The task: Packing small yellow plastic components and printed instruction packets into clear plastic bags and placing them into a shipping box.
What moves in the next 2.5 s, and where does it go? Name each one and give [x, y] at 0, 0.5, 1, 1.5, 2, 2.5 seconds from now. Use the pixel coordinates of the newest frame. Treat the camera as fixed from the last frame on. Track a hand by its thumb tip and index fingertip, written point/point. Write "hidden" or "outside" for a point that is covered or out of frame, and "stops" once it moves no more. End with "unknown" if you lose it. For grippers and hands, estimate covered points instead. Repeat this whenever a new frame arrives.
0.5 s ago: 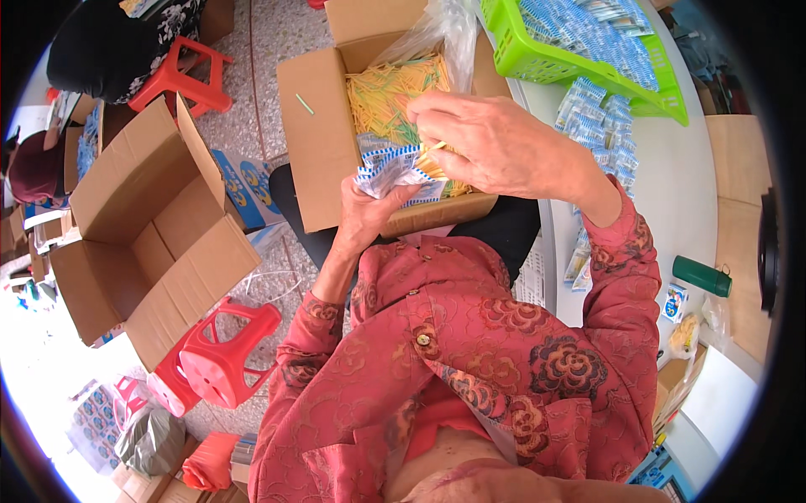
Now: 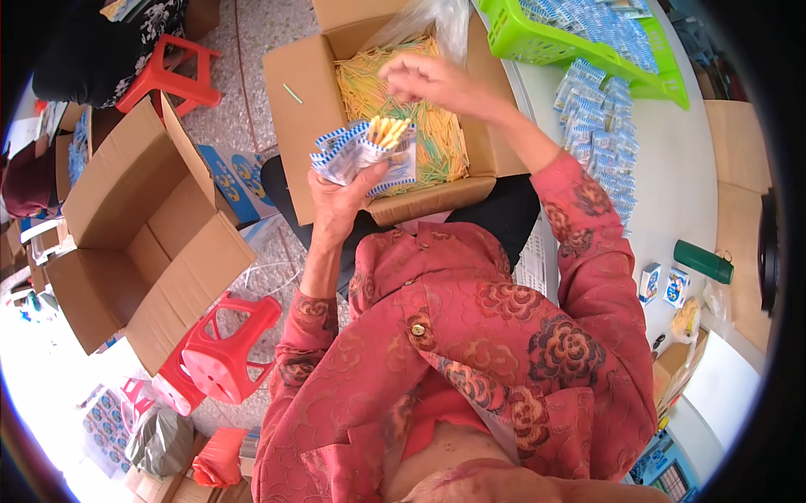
blue-striped plastic packets with yellow sticks: [365, 153] [358, 161] [368, 160] [387, 158] stops
small bunch of yellow plastic sticks: hidden hidden [435, 127] [440, 99] [397, 121] [399, 132]
left hand: [383, 167]/[367, 137] [374, 174]/[361, 151] [383, 172]/[372, 147] [397, 169]/[390, 148] stops
right hand: [397, 84]/[386, 87] [433, 141]/[435, 138] [441, 127]/[443, 125] [444, 102]/[437, 95] [431, 123]/[417, 108] [421, 132]/[409, 117]

